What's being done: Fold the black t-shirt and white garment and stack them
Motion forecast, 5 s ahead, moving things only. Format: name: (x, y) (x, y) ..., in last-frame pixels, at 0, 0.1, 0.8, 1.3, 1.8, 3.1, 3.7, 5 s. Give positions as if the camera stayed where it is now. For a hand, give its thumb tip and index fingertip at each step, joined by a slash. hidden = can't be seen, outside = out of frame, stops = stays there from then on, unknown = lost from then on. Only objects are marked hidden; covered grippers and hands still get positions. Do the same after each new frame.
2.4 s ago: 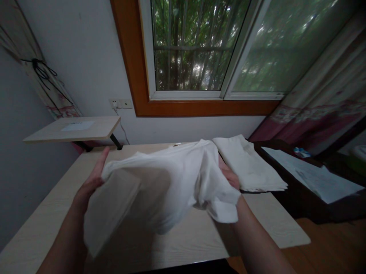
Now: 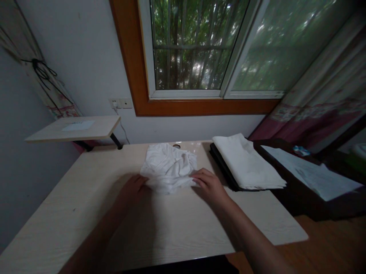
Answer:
white t-shirt: (169, 168) (170, 166) (174, 187) (171, 186) (168, 179) (165, 201) (159, 211) (160, 209)
left hand: (142, 185)/(148, 181) (136, 176)/(139, 171) (140, 185)/(143, 182) (145, 195)/(151, 195) (149, 194)/(150, 193) (149, 183)/(154, 176) (140, 208)/(140, 210) unknown
right hand: (195, 178)/(191, 179) (205, 171)/(201, 170) (212, 170)/(209, 174) (188, 201)/(182, 190) (186, 183)/(182, 176) (180, 179)/(175, 171) (175, 202)/(172, 203) (205, 152)/(203, 156)

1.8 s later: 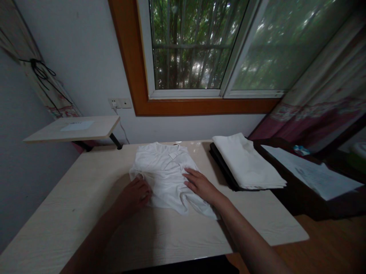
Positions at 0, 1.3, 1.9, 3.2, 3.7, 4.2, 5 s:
white t-shirt: (168, 179) (165, 202) (159, 211) (160, 209) (159, 208) (159, 206) (161, 202)
left hand: (149, 195)/(149, 193) (149, 184)/(154, 176) (140, 208)/(139, 211) unknown
right hand: (186, 184)/(182, 176) (180, 179)/(175, 171) (175, 202)/(172, 203) (205, 152)/(203, 156) (210, 150)/(211, 150) (207, 158)/(202, 151) (185, 164)/(184, 157)

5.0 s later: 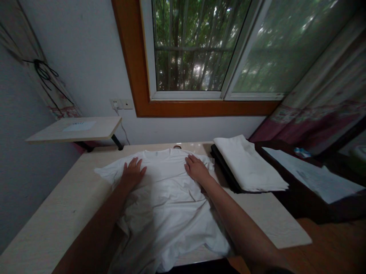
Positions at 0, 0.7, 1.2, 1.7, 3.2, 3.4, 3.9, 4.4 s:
white t-shirt: (162, 204) (167, 195) (163, 194) (166, 196) stops
left hand: (144, 168)/(142, 161) (151, 157)/(148, 151) (146, 155)/(147, 151) (141, 185)/(143, 179) (127, 193)/(125, 174) (124, 190)/(121, 175) (121, 201)/(119, 184) (114, 225)/(123, 200)
right hand: (186, 166)/(185, 159) (189, 155)/(190, 149) (188, 154)/(186, 150) (191, 180)/(189, 173) (203, 181)/(200, 170) (204, 185)/(200, 175) (206, 197)/(202, 191) (210, 206)/(212, 203)

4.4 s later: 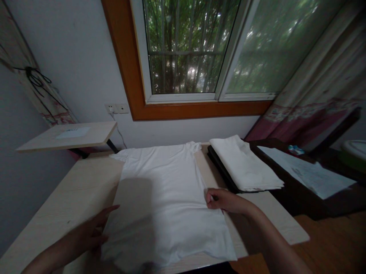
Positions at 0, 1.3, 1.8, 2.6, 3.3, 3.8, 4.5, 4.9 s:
left hand: (110, 234)/(120, 207) (114, 227)/(115, 228) (138, 181)/(140, 174) (135, 168)/(132, 161) (143, 165)/(139, 157) (138, 164)/(136, 157) stops
right hand: (209, 208)/(210, 205) (204, 212)/(203, 214) (186, 174)/(180, 168) (191, 160)/(193, 155) (175, 161)/(175, 155) (200, 167)/(198, 165) (203, 171)/(202, 167) (205, 172)/(204, 166)

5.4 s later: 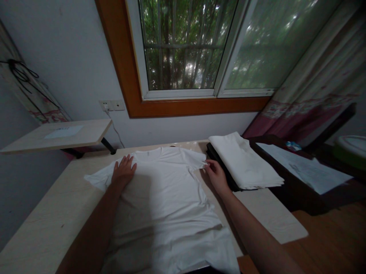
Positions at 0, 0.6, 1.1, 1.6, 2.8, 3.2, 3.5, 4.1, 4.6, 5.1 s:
right hand: (206, 166)/(206, 162) (201, 163)/(203, 158) (199, 154)/(199, 152) (199, 151)/(197, 149) (184, 156)/(181, 151) (191, 173)/(190, 167) (193, 171)/(191, 168) (190, 170)/(189, 168) (192, 170)/(189, 168) (189, 169)/(188, 164)

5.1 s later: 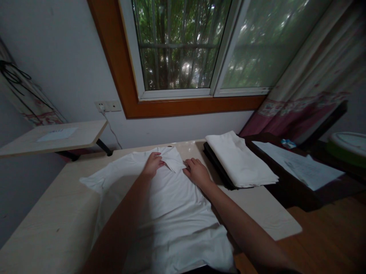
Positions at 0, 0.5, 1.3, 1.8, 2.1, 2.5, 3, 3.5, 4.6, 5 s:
left hand: (162, 158)/(161, 154) (161, 159)/(160, 156) (159, 162)/(161, 159) (157, 166)/(161, 162) (159, 166)/(163, 162) (158, 167)/(162, 162) (156, 163)/(159, 160) (161, 164)/(161, 156) unknown
right hand: (185, 169)/(185, 164) (180, 169)/(178, 164) (182, 162)/(179, 161) (175, 150)/(172, 147) (178, 150)/(174, 147) (172, 150)/(169, 147) (173, 154)/(171, 149) (173, 177)/(169, 166) (188, 181)/(184, 170) (192, 176)/(188, 172)

